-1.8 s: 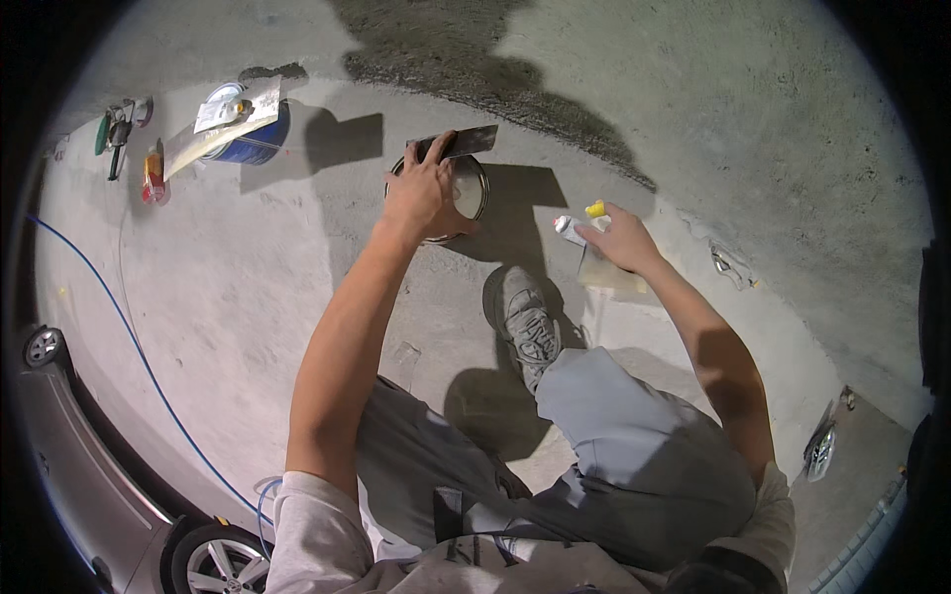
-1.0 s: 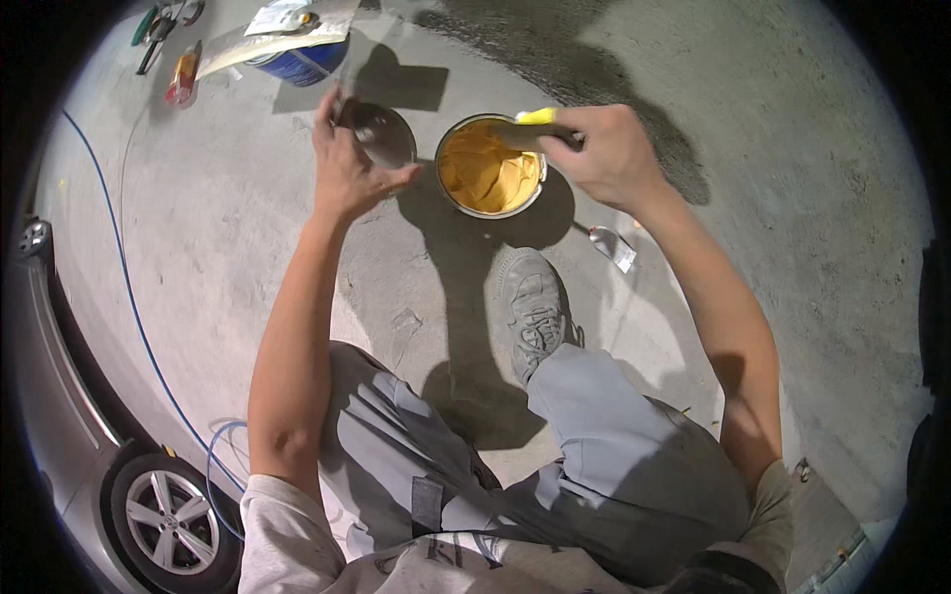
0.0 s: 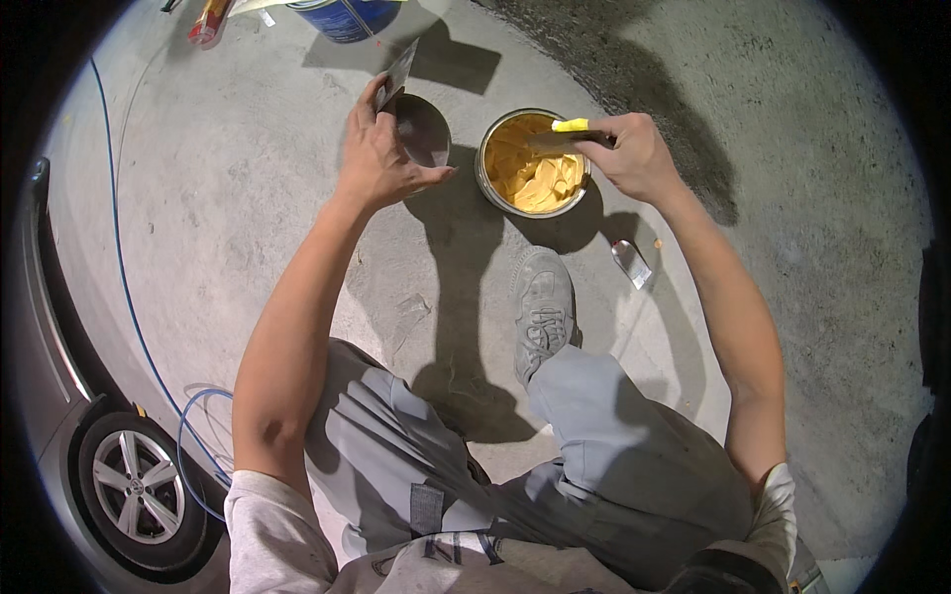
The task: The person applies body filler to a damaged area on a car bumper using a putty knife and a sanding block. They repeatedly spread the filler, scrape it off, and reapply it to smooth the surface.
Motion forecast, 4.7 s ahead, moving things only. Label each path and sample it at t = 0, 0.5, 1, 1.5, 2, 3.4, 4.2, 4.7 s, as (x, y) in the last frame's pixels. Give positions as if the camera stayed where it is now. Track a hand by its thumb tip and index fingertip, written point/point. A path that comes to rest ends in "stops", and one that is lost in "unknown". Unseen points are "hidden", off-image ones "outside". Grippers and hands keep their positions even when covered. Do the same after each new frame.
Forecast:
round metal can lid: (418, 134) (436, 132) (441, 129) (457, 131) (457, 125) (578, 140) stops
large rectangular steel mixing plate: (395, 76) (414, 72) (416, 69) (431, 70) (434, 65) (566, 65) (636, 193) (613, 214)
small putty scraper: (562, 141) (531, 180) (581, 143) (530, 154) (593, 151) (680, 230) (670, 224) (673, 239)
left hand: (446, 168)/(393, 112) (459, 172)/(408, 99) (461, 167)/(412, 110) (473, 171)/(423, 93) (475, 167)/(430, 89) (543, 123)/(561, 85) (622, 206)/(611, 156) (592, 223)/(587, 169)
right hand: (580, 145)/(568, 126) (543, 182)/(527, 168) (595, 139)/(598, 141) (541, 161)/(541, 155) (610, 148)/(611, 152) (706, 261)/(710, 242) (654, 254)/(661, 234) (665, 282)/(654, 267)

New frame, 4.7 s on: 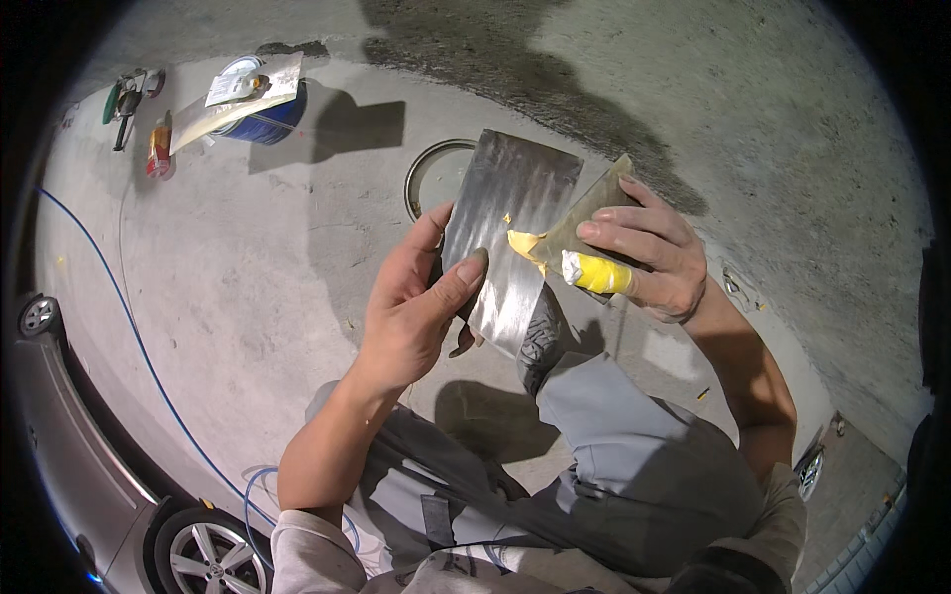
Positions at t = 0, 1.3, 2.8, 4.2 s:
large rectangular steel mixing plate: (507, 235) (534, 192) (527, 204) (528, 196)
small putty scraper: (591, 227) (589, 178) (483, 125) (484, 110)
white hardener tube: (598, 248) (598, 248) (602, 227) (594, 215)
left hand: (478, 257)/(475, 201) (508, 221)/(525, 203) (505, 228)/(509, 195) (509, 222)/(513, 188)
right hand: (601, 272)/(577, 265) (607, 179)/(585, 169) (593, 218)/(607, 231) (583, 207)/(602, 222)

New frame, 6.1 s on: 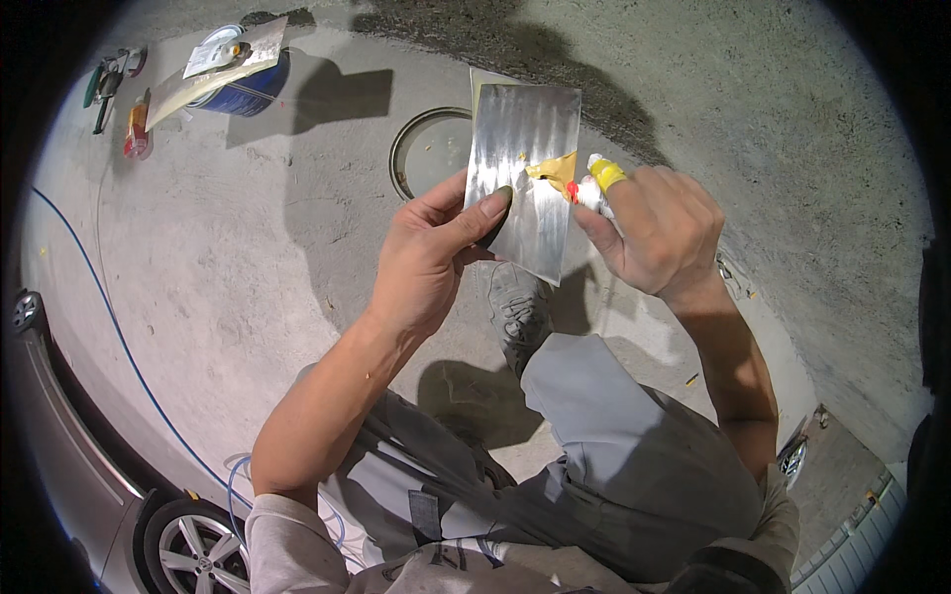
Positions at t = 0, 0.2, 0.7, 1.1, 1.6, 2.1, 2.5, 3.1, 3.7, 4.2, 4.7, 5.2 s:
large rectangular steel mixing plate: (523, 177) (508, 165) (411, 151) (326, 176) (215, 515) hidden hidden hidden outside outside outside outside
small putty scraper: (481, 77) (465, 71) (490, 129) (405, 100) (702, 452) hidden hidden hidden outside outside outside outside
white hardener tube: (596, 196) (584, 215) (528, 189) (482, 171) (430, 153) (430, 153) (430, 153) hidden hidden hidden hidden hidden
left hand: (494, 197)/(510, 169) (469, 182)/(491, 157) (366, 182)/(400, 155) (279, 227)/(317, 167) (207, 569)/(209, 475) unknown
right hand: (568, 218)/(613, 196) (566, 224)/(601, 195) (460, 170)/(448, 143) (410, 65)/(403, 87) (755, 454)/(550, 146) unknown

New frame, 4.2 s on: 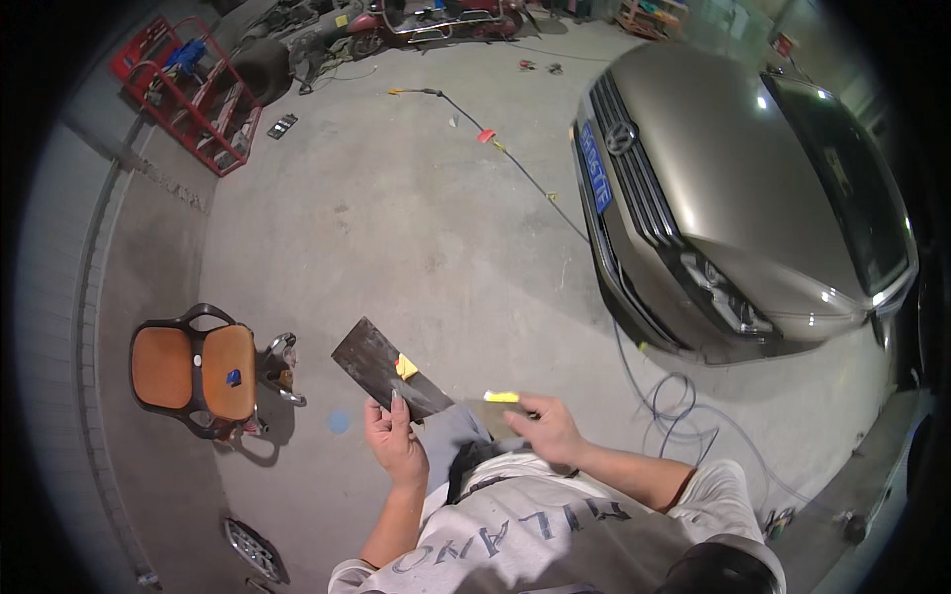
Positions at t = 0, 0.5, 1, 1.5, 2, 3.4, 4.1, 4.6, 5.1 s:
large rectangular steel mixing plate: (389, 371) (438, 175) (454, 87) (487, 31) (540, 25) (521, 101) (514, 125) stops
small putty scraper: (495, 417) (533, 246) (487, 82) (524, 50) (546, 32) (496, 87) (491, 110) (483, 105) (484, 105)
left hand: (399, 392)/(397, 383) (419, 174)/(429, 183) (439, 82)/(435, 90) (478, 30)/(470, 32) (517, 30)/(508, 34) (532, 65)/(544, 76) (545, 111)/(551, 122) (574, 124)/(576, 130) (575, 126)/(577, 133)
right hand: (507, 406)/(505, 403) (537, 224)/(527, 234) (487, 76)/(479, 87) (507, 29)/(499, 35) (553, 32)/(542, 32) (505, 99)/(504, 94) (500, 123)/(500, 117) (489, 118)/(490, 117) (489, 120)/(490, 118)

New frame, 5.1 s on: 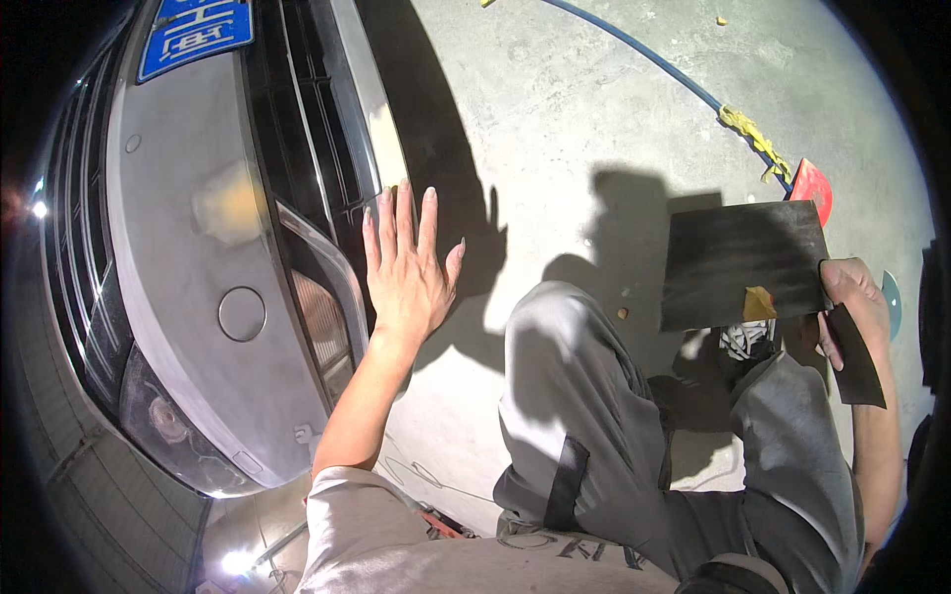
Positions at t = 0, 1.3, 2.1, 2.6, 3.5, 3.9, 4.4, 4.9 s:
large rectangular steel mixing plate: (744, 266) (724, 257) (709, 257) (688, 255) (648, 259) (636, 263) stops
small putty scraper: (853, 356) (844, 340) (831, 336) (819, 325) (791, 322) (781, 320) stops
left hand: (458, 246)/(428, 190) (440, 221)/(407, 164) (427, 160)/(386, 109) (437, 226)/(400, 174) (435, 165)/(379, 120) (446, 219)/(395, 165) (436, 138)/(378, 96) (447, 220)/(394, 168)
right hand: (834, 258)/(823, 283) (809, 236)/(803, 291) (796, 238)/(790, 302) (772, 232)/(783, 292) (734, 230)/(743, 293) (721, 230)/(726, 295) (712, 241)/(726, 299) (712, 237)/(723, 296)

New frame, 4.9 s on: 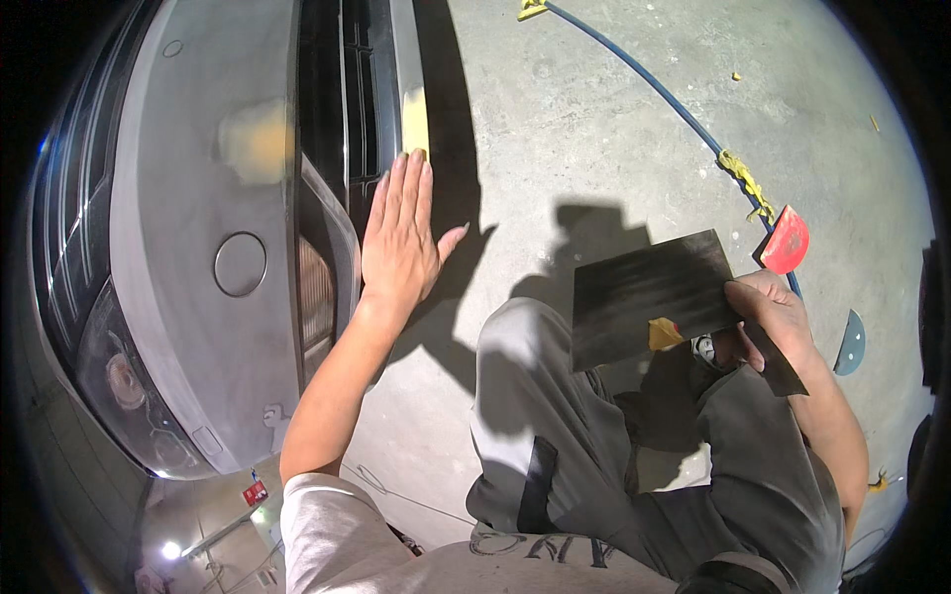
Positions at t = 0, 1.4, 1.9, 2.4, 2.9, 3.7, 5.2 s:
large rectangular steel mixing plate: (654, 300) (122, 425) (85, 458) (73, 434) (74, 433) (64, 448) (75, 431)
small putty scraper: (774, 358) (543, 178) (474, 105) (461, 87) (459, 83) (465, 95) (461, 98)
left hand: (464, 227)/(423, 163) (118, 390)/(85, 375) (104, 434)/(78, 419) (104, 415)/(76, 399) (98, 437)/(74, 401) (101, 452)/(71, 415) (105, 429)/(88, 402)
right hand: (727, 284)/(731, 335) (540, 177)/(547, 165) (467, 109)/(489, 74) (454, 93)/(475, 55) (451, 90)/(470, 50) (453, 103)/(475, 63) (454, 106)/(472, 61)

